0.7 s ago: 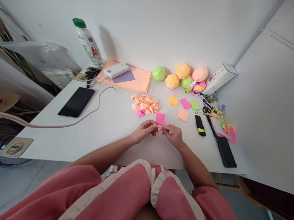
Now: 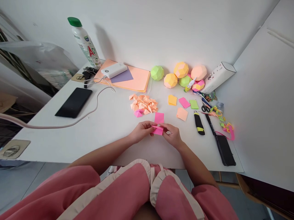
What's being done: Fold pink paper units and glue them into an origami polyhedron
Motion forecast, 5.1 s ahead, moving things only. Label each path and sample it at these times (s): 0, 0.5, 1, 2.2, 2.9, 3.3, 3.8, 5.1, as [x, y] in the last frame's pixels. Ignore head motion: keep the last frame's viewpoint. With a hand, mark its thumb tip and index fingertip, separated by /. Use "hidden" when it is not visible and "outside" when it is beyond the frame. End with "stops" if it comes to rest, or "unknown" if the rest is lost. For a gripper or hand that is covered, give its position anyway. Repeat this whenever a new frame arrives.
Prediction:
left hand: [157, 127]/[157, 126] [157, 127]/[154, 130] [159, 131]/[159, 131] stops
right hand: [162, 130]/[159, 124] [159, 132]/[157, 132] [159, 130]/[160, 131] [160, 130]/[160, 131] [159, 130]/[160, 131] [159, 130]/[159, 130] [160, 129]/[162, 118] [158, 130]/[160, 122]

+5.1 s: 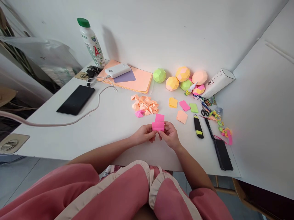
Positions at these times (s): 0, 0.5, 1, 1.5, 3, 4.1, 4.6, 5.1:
left hand: [158, 132]/[158, 133] [158, 129]/[154, 127] [157, 127]/[156, 127] [156, 126]/[156, 123] [156, 123]/[154, 129] [158, 129]/[158, 130] [158, 130]/[157, 132] [159, 130]/[158, 133]
right hand: [158, 131]/[160, 123] [160, 131]/[162, 124] [161, 129]/[162, 124] [158, 132]/[160, 121] [157, 134]/[155, 130] [160, 129]/[159, 128] stops

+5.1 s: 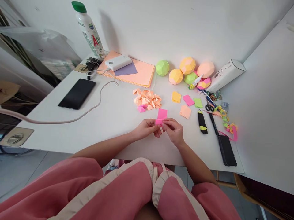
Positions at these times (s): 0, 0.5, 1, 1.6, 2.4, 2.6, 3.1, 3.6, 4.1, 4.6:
left hand: [162, 125]/[161, 129] [162, 126]/[162, 129] [163, 126]/[162, 130] [161, 124]/[160, 129] [162, 125]/[160, 129] [162, 126]/[160, 128] [161, 130]/[159, 129] [161, 129]/[159, 129] [161, 125]/[154, 122] [160, 124]/[159, 120]
right hand: [164, 125]/[162, 123] [164, 125]/[163, 123] [164, 125]/[164, 122] [163, 125]/[161, 126] [163, 124]/[163, 129] [163, 125]/[162, 128] [165, 129]/[165, 129] [161, 127]/[160, 128] [163, 125]/[162, 128] [167, 127]/[165, 123]

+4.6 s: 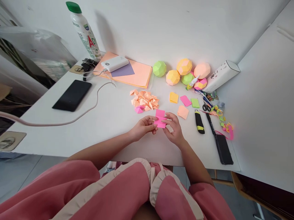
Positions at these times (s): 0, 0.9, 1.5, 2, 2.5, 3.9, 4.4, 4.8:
small pink folding paper: [160, 123] [157, 128] [158, 126] [158, 128] [158, 129] [159, 127] [158, 128] [159, 130]
left hand: [158, 125]/[157, 121] [158, 127]/[159, 123] [159, 130]/[163, 122] [158, 131]/[164, 122] [159, 131]/[166, 125] [158, 127]/[159, 125] [159, 128]/[159, 125] [159, 127]/[158, 128]
right hand: [164, 127]/[162, 124] [160, 127]/[161, 130] [163, 127]/[163, 128] [162, 129]/[162, 129] [162, 128]/[163, 125] [164, 124]/[164, 126] [161, 128]/[159, 124] [161, 128]/[159, 126]

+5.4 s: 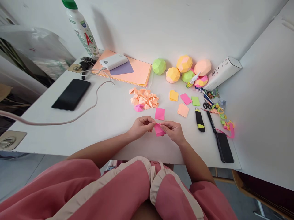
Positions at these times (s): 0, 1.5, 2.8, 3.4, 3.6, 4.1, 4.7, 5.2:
left hand: [157, 124]/[154, 126] [156, 128]/[153, 129] [155, 123]/[152, 123] [158, 126]/[160, 121] [158, 126]/[161, 125] [158, 127]/[160, 128] stops
right hand: [161, 127]/[159, 126] [162, 128]/[163, 130] [159, 127]/[158, 119] [161, 126]/[162, 126] [162, 126]/[163, 126] [162, 125]/[162, 123] [162, 125]/[164, 125] [163, 126]/[164, 126]

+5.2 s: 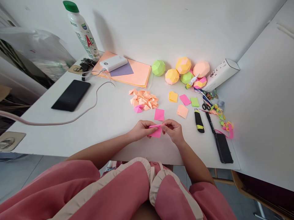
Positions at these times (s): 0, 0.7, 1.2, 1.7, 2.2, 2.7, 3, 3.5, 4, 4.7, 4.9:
left hand: [159, 128]/[158, 131] [159, 129]/[157, 132] [158, 129]/[157, 131] [159, 128]/[157, 130] [158, 127]/[158, 126] [158, 126]/[156, 129] [157, 126]/[154, 130] [156, 127]/[153, 129] [157, 129]/[155, 131] [154, 123]/[152, 125] [157, 126]/[155, 125]
right hand: [162, 127]/[164, 127] [162, 127]/[163, 127] [165, 125]/[163, 128] [161, 126]/[160, 127] [161, 128]/[158, 127] [161, 128]/[159, 128] [161, 128]/[159, 128] [159, 128]/[158, 129] [158, 129]/[157, 130] [164, 126]/[163, 128] [163, 127]/[161, 129]

